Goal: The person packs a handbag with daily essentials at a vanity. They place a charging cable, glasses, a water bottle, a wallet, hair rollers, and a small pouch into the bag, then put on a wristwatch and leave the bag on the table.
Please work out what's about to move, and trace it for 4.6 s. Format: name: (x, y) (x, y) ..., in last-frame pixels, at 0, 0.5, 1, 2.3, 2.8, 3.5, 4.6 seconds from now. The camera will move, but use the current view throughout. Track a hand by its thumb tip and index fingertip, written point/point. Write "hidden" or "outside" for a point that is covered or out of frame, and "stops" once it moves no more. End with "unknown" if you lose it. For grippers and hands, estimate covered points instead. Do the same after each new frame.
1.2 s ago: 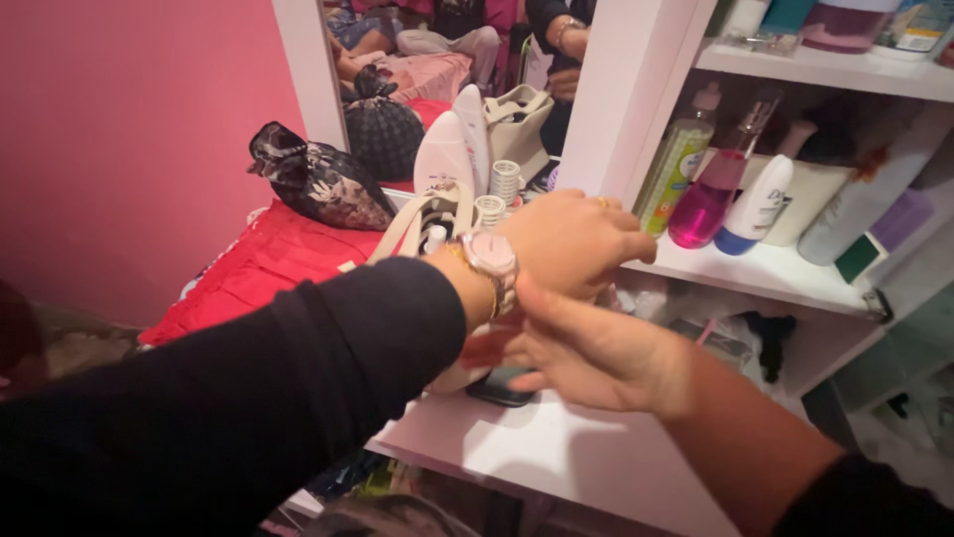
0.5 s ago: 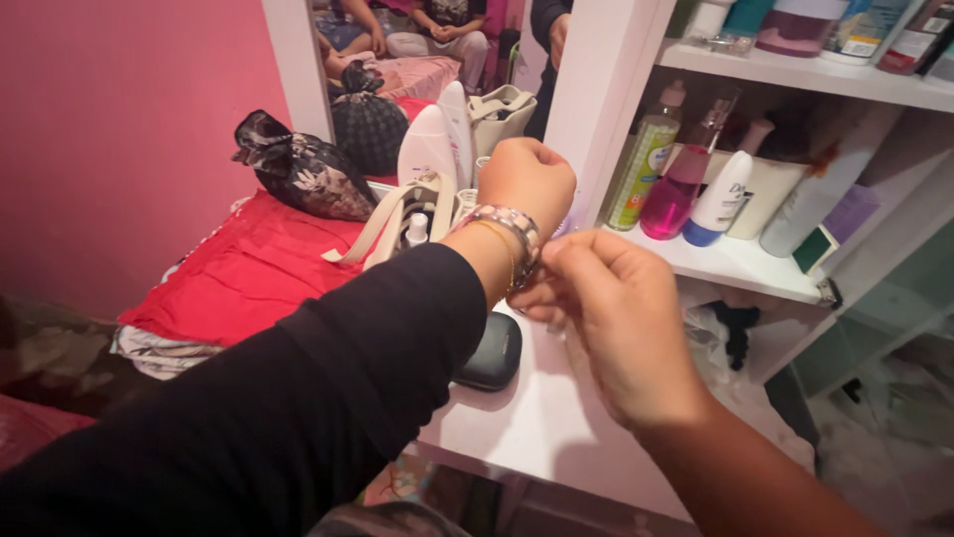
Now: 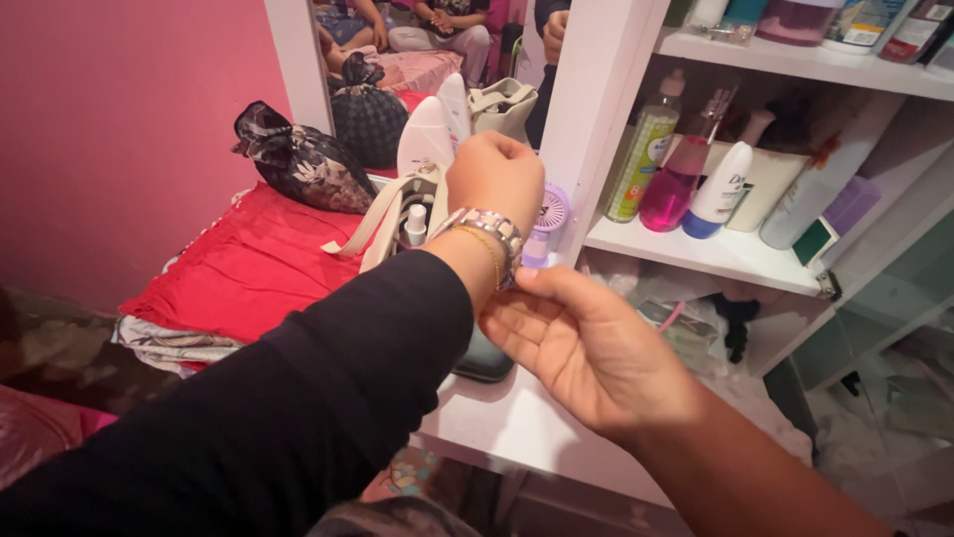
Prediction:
pink-faced metal wristwatch: (495, 239) (500, 215) (508, 188) (477, 182) (501, 208) (584, 203) (684, 103)
left hand: (523, 148)/(524, 158) (518, 154)/(534, 165) (515, 138)/(529, 154) (543, 243)/(552, 242) (533, 280)/(548, 281) (568, 205)/(589, 218) (671, 48)/(683, 68)
right hand: (531, 277)/(507, 278) (540, 256)/(523, 257) (519, 248)/(532, 231) (516, 195)/(509, 222) (504, 198)/(492, 209) (598, 169)/(588, 182) (708, 104)/(680, 107)

